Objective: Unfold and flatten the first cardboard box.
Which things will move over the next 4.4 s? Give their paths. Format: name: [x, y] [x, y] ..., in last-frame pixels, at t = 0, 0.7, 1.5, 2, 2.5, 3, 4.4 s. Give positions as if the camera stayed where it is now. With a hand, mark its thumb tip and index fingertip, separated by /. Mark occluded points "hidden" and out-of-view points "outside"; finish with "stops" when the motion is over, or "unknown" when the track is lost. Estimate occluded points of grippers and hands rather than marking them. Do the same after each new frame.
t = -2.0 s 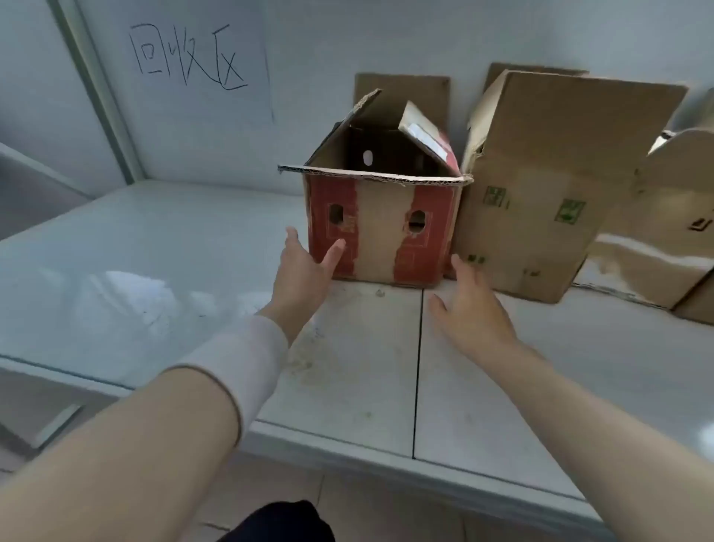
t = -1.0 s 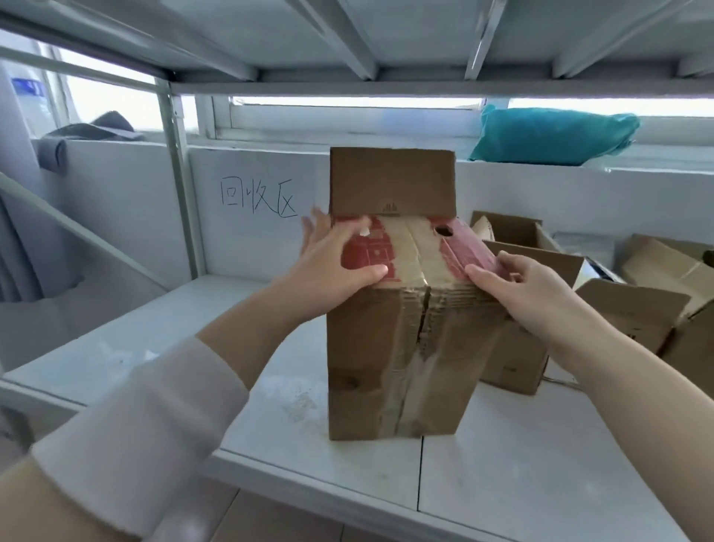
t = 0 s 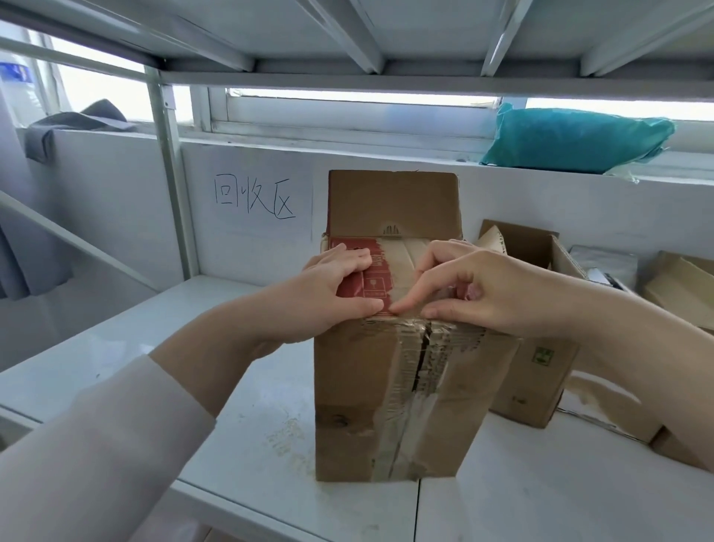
red-printed cardboard box: [404, 341] [401, 340] [403, 345] [403, 344] [395, 339] [362, 323] [308, 367]
strip of clear yellowish packing tape: [408, 391] [408, 385] [414, 384] [399, 398] [418, 402] [413, 341] [444, 363]
left hand: [386, 302]/[379, 248] [384, 293]/[376, 251] [467, 273]/[411, 254] [469, 287]/[417, 282] [446, 317]/[413, 248] [322, 255]/[284, 242] [182, 342]/[201, 366]
right hand: [408, 314]/[384, 316] [424, 315]/[411, 305] [437, 345]/[443, 360] [385, 430]/[384, 424] [443, 427]/[439, 434] [396, 334]/[439, 323] [452, 370]/[459, 331]

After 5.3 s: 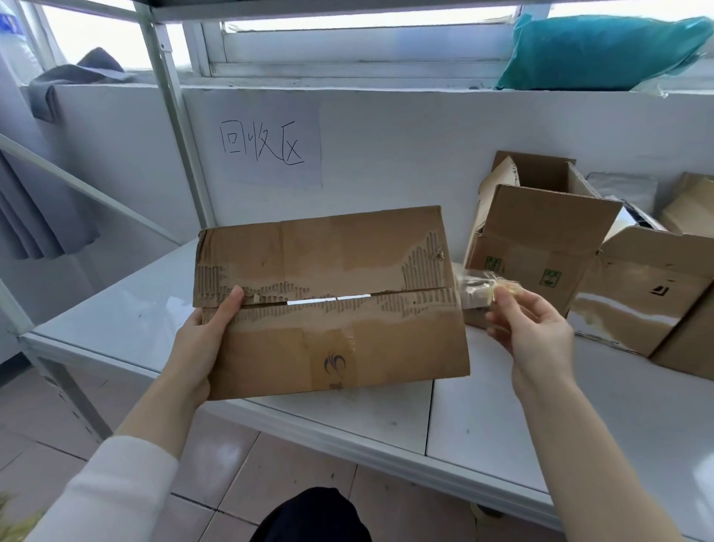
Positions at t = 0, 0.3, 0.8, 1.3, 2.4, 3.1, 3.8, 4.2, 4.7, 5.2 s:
red-printed cardboard box: [329, 300] [318, 288] [328, 283] [338, 284] [327, 290] [296, 303] [277, 302] [234, 311] [233, 315] [256, 338]
strip of clear yellowish packing tape: [477, 286] [517, 307] [417, 424] [432, 419] stops
left hand: [241, 284]/[244, 295] [229, 277]/[237, 295] [242, 271]/[247, 285] [250, 274]/[251, 287] [210, 288]/[206, 261] [271, 293]/[183, 241] [112, 263]/[130, 258] [142, 310]/[135, 306] [143, 373]/[133, 373] [238, 312]/[231, 293]
right hand: [498, 285]/[502, 288] [543, 307]/[549, 311] [419, 445]/[416, 419] [430, 422]/[448, 379] [357, 219]/[366, 195] [334, 218]/[365, 221] [374, 296]/[373, 256] [300, 396]/[292, 350] [349, 318]/[359, 315] [292, 332]/[312, 302]

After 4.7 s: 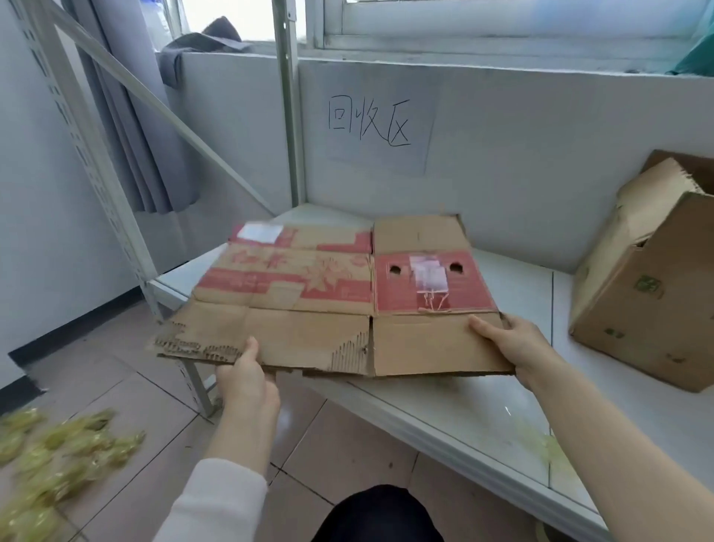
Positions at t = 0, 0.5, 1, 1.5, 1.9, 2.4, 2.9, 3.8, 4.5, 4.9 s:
red-printed cardboard box: [346, 296] [353, 321] [356, 328] [354, 326] [355, 322] [352, 334] [353, 333] [354, 323] [359, 266] [355, 249]
left hand: [259, 338]/[249, 336] [339, 293]/[331, 272] [321, 278]/[302, 260] [326, 311]/[305, 284] [323, 320]/[310, 295] [310, 306]/[296, 284] [327, 341]/[322, 303] [270, 382]/[191, 397] [296, 274]/[292, 269] [292, 261]/[290, 262]
right hand: [466, 319]/[473, 317] [394, 322]/[412, 294] [401, 342]/[414, 307] [382, 348]/[412, 314] [391, 326]/[413, 306] [389, 283]/[403, 264] [396, 277]/[413, 258] [443, 318]/[492, 318] [419, 300]/[425, 304] [400, 276]/[413, 288]

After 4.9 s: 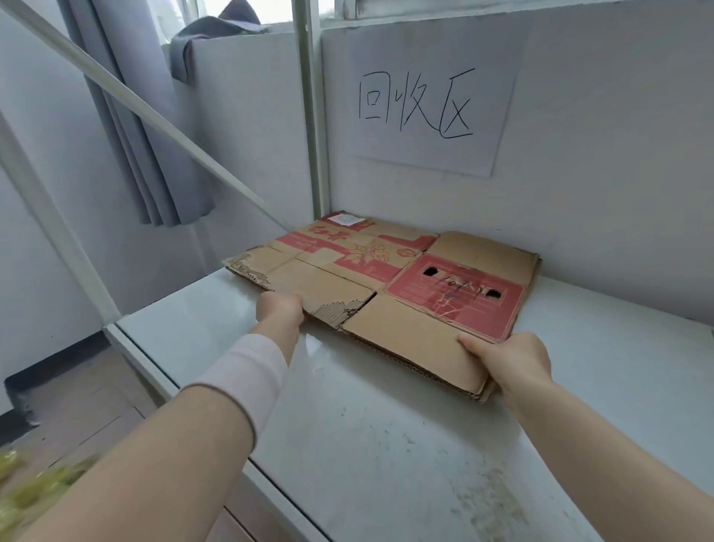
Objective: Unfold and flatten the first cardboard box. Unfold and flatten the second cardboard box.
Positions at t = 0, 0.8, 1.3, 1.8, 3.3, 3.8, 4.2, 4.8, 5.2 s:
red-printed cardboard box: [388, 285] [337, 283] stops
green-printed cardboard box: outside outside outside outside [571, 297] [571, 299] [582, 303] [594, 308] [557, 253]
strip of clear yellowish packing tape: hidden hidden hidden hidden outside outside [689, 511] outside outside
left hand: [300, 299]/[297, 300] [520, 363]/[500, 336] outside outside outside/[520, 154] outside/[560, 126] outside outside unknown
right hand: [458, 332]/[477, 350] [636, 418]/[652, 371] outside outside outside unknown

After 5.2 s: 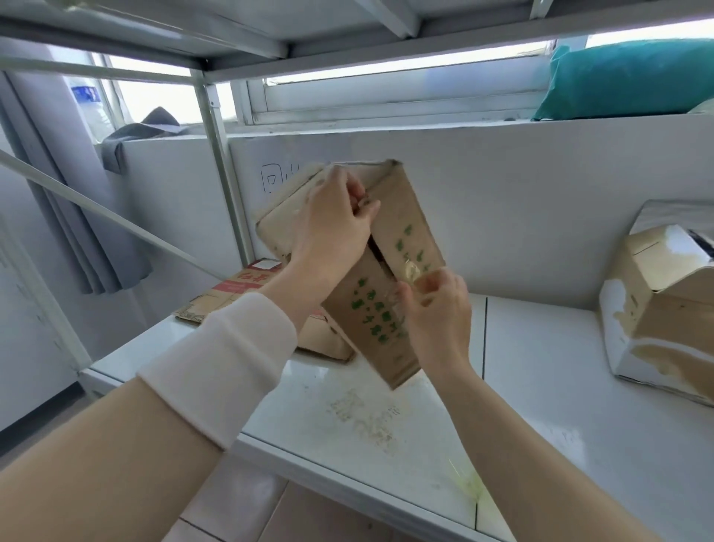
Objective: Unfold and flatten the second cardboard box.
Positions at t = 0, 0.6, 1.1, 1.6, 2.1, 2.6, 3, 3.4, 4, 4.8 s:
green-printed cardboard box: [363, 268] [345, 280] [301, 328] [305, 330] [284, 340] [340, 341] [364, 341] [371, 338] [369, 345] [374, 373]
strip of clear yellowish packing tape: [414, 276] [409, 268] [460, 294] [431, 311] [494, 359] [476, 456] [469, 466] [466, 466] [473, 463] [473, 463]
left hand: [377, 190]/[361, 187] [260, 231]/[249, 244] [184, 312]/[176, 324] [188, 309]/[186, 321] [157, 314]/[151, 327] [221, 320]/[217, 334] [248, 322]/[245, 329] [256, 318]/[251, 324] [260, 320]/[262, 333] [256, 346]/[251, 320]
right hand: [401, 277]/[416, 283] [391, 293]/[411, 272] [483, 286]/[481, 298] [426, 320]/[419, 311] [503, 379]/[503, 374] [483, 448]/[491, 452] [469, 474]/[492, 468] [473, 464]/[477, 456] [409, 335]/[402, 262] [426, 343]/[535, 293]

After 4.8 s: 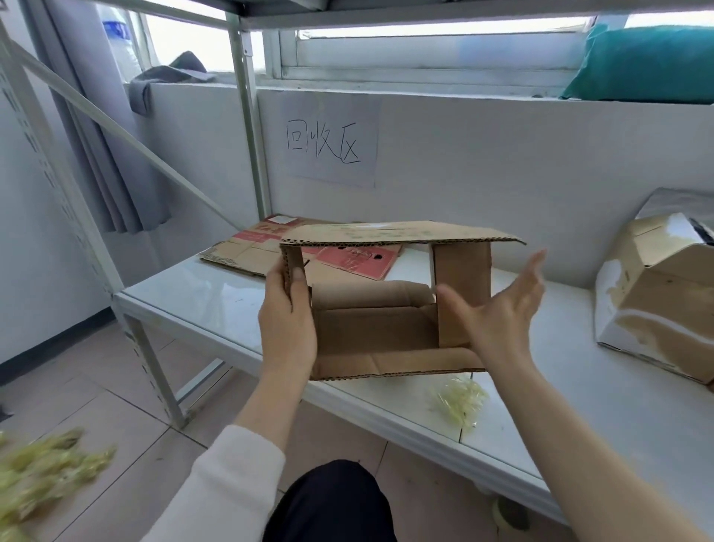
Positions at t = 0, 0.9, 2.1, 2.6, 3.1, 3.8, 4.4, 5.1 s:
green-printed cardboard box: [390, 302] [414, 246] [350, 292] [350, 318] stops
left hand: [295, 265]/[289, 247] [285, 209]/[295, 199] [254, 303]/[246, 293] [324, 297]/[315, 279] [324, 276]/[309, 260] [324, 287]/[309, 270] [325, 326]/[308, 296] [320, 320]/[310, 295]
right hand: [438, 282]/[539, 249] [536, 256]/[522, 249] [465, 316]/[471, 319] [381, 307]/[396, 285] [395, 299]/[409, 278] [385, 314]/[396, 287] [393, 286]/[408, 267] [393, 276]/[407, 260]

